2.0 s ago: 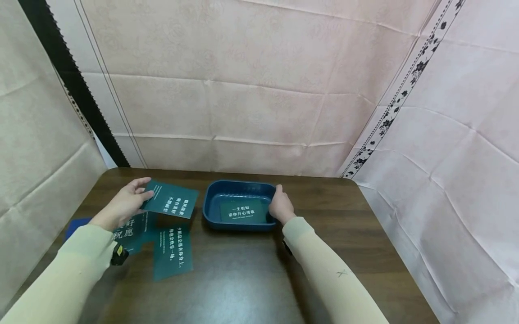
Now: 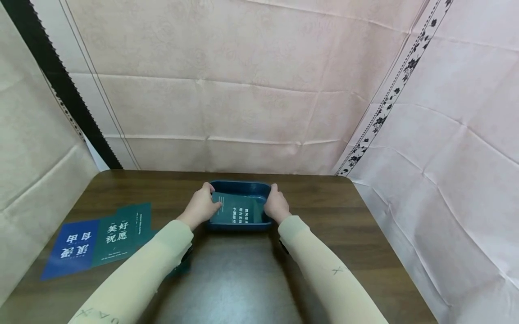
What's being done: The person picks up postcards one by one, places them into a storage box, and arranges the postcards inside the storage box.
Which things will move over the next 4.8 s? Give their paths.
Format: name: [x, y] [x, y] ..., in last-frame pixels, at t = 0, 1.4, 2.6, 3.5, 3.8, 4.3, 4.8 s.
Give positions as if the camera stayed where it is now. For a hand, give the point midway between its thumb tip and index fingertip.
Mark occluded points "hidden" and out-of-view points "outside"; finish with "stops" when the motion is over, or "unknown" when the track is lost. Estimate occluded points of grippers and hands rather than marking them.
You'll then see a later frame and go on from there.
left hand: [216, 196] [218, 194] [126, 219] [135, 217] [131, 219] [124, 225] [121, 225]

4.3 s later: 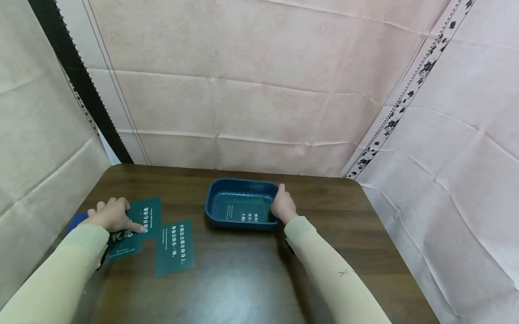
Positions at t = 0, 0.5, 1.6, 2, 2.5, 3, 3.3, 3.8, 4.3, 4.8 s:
green postcard with four large characters: [122, 237] [123, 238] [124, 235] [131, 225] [156, 205] [174, 193] [188, 191] [204, 192] [210, 194] [218, 197]
left hand: [134, 219] [130, 218] [126, 209] [128, 197] [140, 181] [155, 175] [167, 177] [185, 181] [191, 182] [200, 183]

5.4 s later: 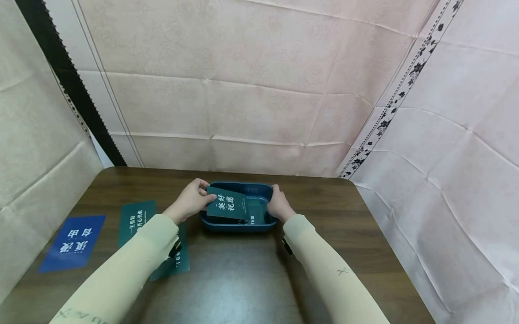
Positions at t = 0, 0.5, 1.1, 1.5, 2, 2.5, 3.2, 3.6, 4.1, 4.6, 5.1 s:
green postcard with four large characters: [226, 203] [232, 209] [234, 211] [235, 212] [235, 212] [241, 214] stops
left hand: [210, 191] [216, 197] [217, 199] [218, 201] [219, 201] [213, 198] [178, 219] [172, 230] [172, 232] [174, 233] [175, 235]

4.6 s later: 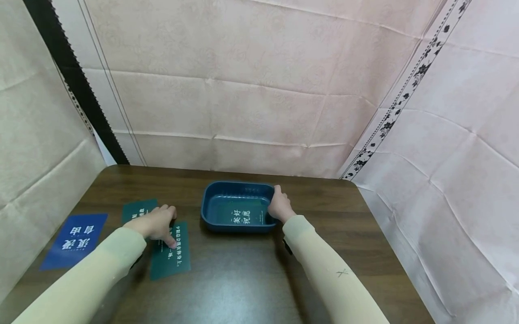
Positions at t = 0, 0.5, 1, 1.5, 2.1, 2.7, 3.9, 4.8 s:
green postcard with two long text lines: [170, 250] [171, 250] [171, 250] [172, 253] [172, 252] [175, 244] [207, 206] [226, 203]
left hand: [176, 232] [177, 234] [178, 234] [179, 237] [180, 226] [175, 214] [188, 193] [209, 192]

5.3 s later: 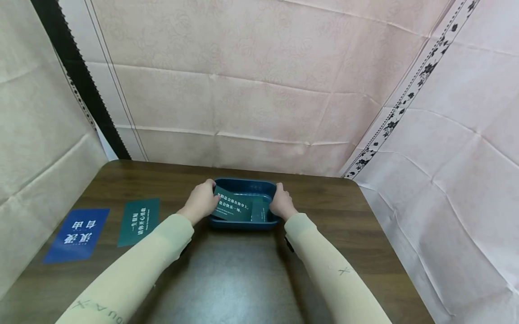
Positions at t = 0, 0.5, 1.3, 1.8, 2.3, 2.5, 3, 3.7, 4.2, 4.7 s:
left hand: [217, 190] [221, 191] [220, 198] [225, 197] [177, 187] [153, 198] [134, 209] [133, 209] [132, 211] [138, 216]

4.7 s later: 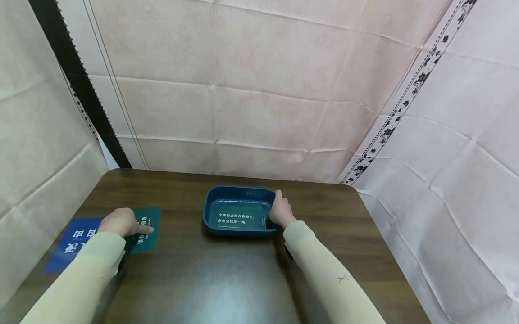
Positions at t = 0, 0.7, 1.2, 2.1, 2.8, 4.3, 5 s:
green postcard with two short text lines: [144, 229] [144, 230] [147, 230] [147, 227] [146, 227] [167, 202] [206, 183]
left hand: [138, 225] [138, 225] [140, 222] [137, 215] [134, 217] [163, 185] [199, 169]

